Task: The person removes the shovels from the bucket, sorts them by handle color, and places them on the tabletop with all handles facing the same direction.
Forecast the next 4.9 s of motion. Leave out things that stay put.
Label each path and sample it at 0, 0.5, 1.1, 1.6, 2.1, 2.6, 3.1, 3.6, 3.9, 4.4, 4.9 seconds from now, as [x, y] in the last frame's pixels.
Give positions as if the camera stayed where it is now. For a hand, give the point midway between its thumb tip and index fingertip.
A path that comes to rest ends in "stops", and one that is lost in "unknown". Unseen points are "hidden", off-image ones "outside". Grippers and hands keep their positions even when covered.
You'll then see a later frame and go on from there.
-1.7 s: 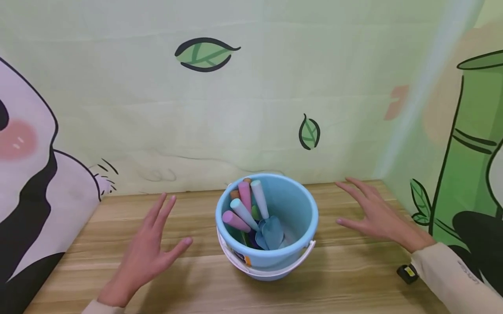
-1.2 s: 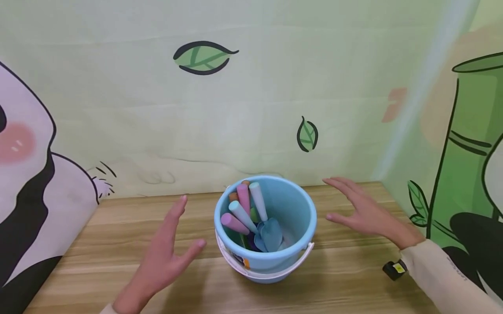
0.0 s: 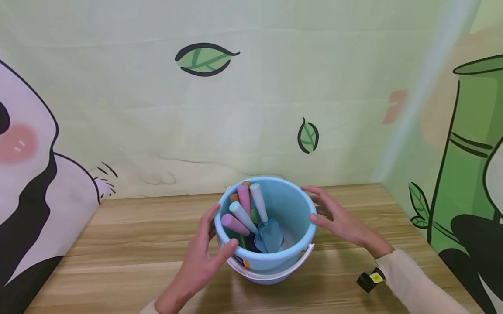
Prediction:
light blue plastic bucket: [266, 230] [266, 230] [264, 230] [251, 230] [232, 231] [207, 233] [180, 235] [158, 238] [147, 241] [137, 242] [136, 243]
left hand: [229, 215] [229, 216] [227, 216] [215, 216] [196, 216] [171, 219] [144, 223] [122, 228] [111, 232] [102, 234] [101, 234]
right hand: [298, 199] [298, 199] [296, 199] [284, 198] [266, 199] [244, 198] [220, 198] [201, 200] [193, 202] [184, 203] [183, 203]

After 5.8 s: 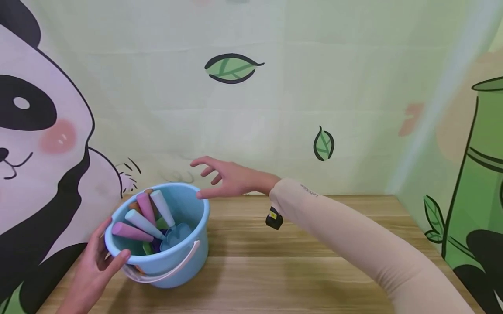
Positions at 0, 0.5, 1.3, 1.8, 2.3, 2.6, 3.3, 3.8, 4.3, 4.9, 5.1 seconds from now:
light blue toy shovel: [171, 224] [171, 224] [171, 224] [171, 224] [171, 224] [171, 224] [172, 223] [175, 210] [176, 196] [181, 172] [188, 164]
right hand: [196, 178] [183, 174] [160, 182] [157, 188] [158, 193] [157, 195] [161, 194] [167, 180] [174, 166] [179, 139] [187, 130]

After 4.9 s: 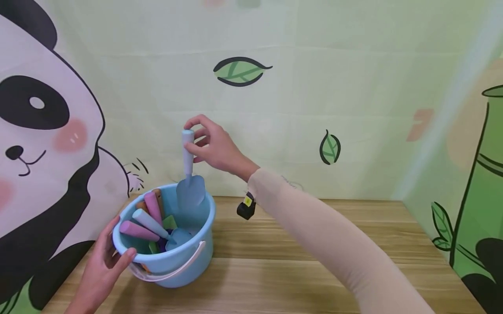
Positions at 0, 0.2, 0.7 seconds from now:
light blue toy shovel: [189, 173] [195, 165] [229, 152]
right hand: [187, 140] [195, 131] [228, 120]

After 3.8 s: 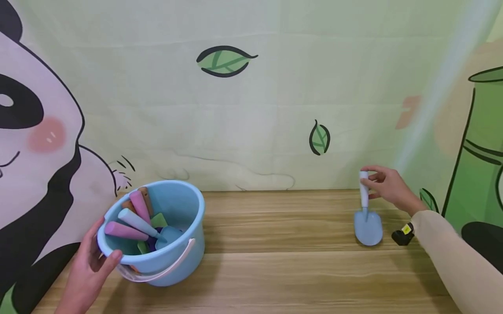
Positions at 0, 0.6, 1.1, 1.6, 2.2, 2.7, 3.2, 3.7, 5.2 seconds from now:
light blue toy shovel: [365, 208] [364, 221] [361, 226] [360, 228] stops
right hand: [349, 174] [345, 186] [341, 192] [339, 195] [338, 197] [337, 199] [337, 200] [337, 200] [337, 182]

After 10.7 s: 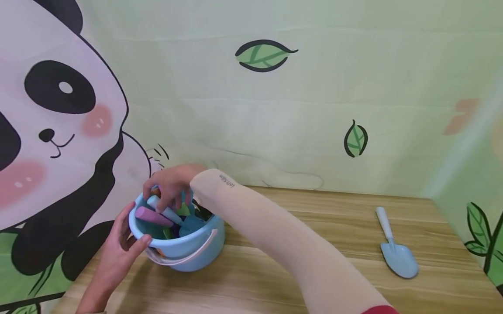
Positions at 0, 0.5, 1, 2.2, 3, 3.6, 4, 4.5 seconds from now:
light blue toy shovel: [178, 220] [181, 220] [181, 221] [178, 200] [179, 173] [185, 168] [199, 158] [213, 149]
right hand: [156, 203] [164, 203] [164, 204] [171, 174] [174, 144] [182, 136] [195, 124] [213, 116]

